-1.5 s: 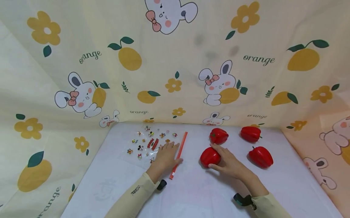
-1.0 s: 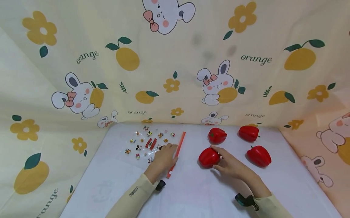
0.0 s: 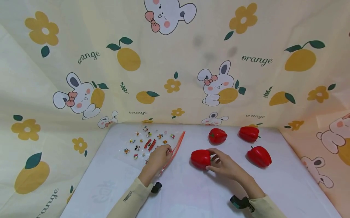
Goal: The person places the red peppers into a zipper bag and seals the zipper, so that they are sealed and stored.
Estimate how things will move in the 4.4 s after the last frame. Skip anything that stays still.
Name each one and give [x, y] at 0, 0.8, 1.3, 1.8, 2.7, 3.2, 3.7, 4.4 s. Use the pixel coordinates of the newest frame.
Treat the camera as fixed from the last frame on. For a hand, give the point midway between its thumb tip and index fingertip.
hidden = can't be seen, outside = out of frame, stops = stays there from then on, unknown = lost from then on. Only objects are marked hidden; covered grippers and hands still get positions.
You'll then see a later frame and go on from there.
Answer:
red bell pepper: [201, 159] [191, 148] [186, 147] [185, 147] [181, 148] [180, 148] [179, 147] [176, 145]
right hand: [210, 159] [198, 149] [194, 149] [193, 149] [189, 149] stops

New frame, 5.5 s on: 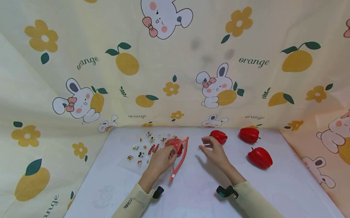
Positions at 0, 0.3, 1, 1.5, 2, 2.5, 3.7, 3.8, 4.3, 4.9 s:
red bell pepper: [218, 137] [218, 137] [217, 138] [217, 138] [217, 140] [214, 143] [195, 152] [194, 152] [189, 154] [185, 151]
right hand: [204, 143] [210, 139] [219, 134] [220, 135] [220, 139] [221, 144] [203, 154] [201, 154] [197, 153] [195, 152]

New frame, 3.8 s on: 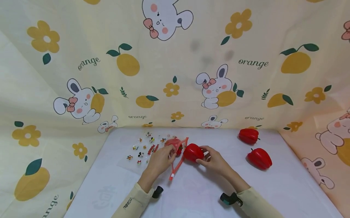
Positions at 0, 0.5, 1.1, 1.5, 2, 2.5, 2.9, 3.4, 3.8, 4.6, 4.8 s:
red bell pepper: [173, 147] [173, 147] [170, 144] [167, 143] [164, 142] [161, 141] [159, 140] stops
red bell pepper: [194, 153] [188, 154] [185, 151] [183, 150] [179, 148] [177, 146] [174, 146] stops
right hand: [201, 154] [197, 154] [195, 153] [194, 151] [191, 149] [189, 147] [186, 147] [187, 147] [191, 147] [213, 150] [221, 150]

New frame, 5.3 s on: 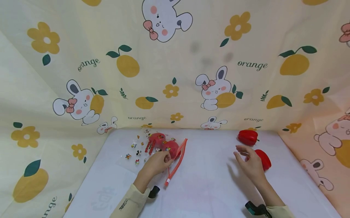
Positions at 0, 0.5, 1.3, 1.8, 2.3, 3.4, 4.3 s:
red bell pepper: [259, 159] [258, 159] [258, 160] [258, 159] [249, 155] [216, 154] [191, 160]
right hand: [238, 150] [255, 152] [266, 158] [267, 161] [258, 158] [225, 156] [200, 161]

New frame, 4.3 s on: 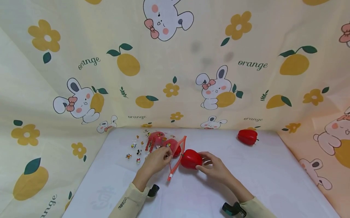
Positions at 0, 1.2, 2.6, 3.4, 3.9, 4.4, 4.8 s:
red bell pepper: [191, 159] [181, 159] [174, 159] [171, 159] [169, 159] hidden hidden
right hand: [200, 160] [190, 159] [185, 159] [181, 158] [178, 157] [183, 155] [200, 153]

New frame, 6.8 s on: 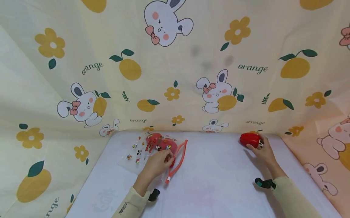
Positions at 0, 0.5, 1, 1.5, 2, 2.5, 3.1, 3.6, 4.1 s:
red bell pepper: [250, 140] [248, 142] [239, 142] [230, 145] [220, 147] [209, 152] [195, 160] [187, 163] [184, 164]
right hand: [257, 138] [256, 142] [248, 143] [239, 145] [229, 148] [218, 152] [204, 159] [196, 162] [192, 162]

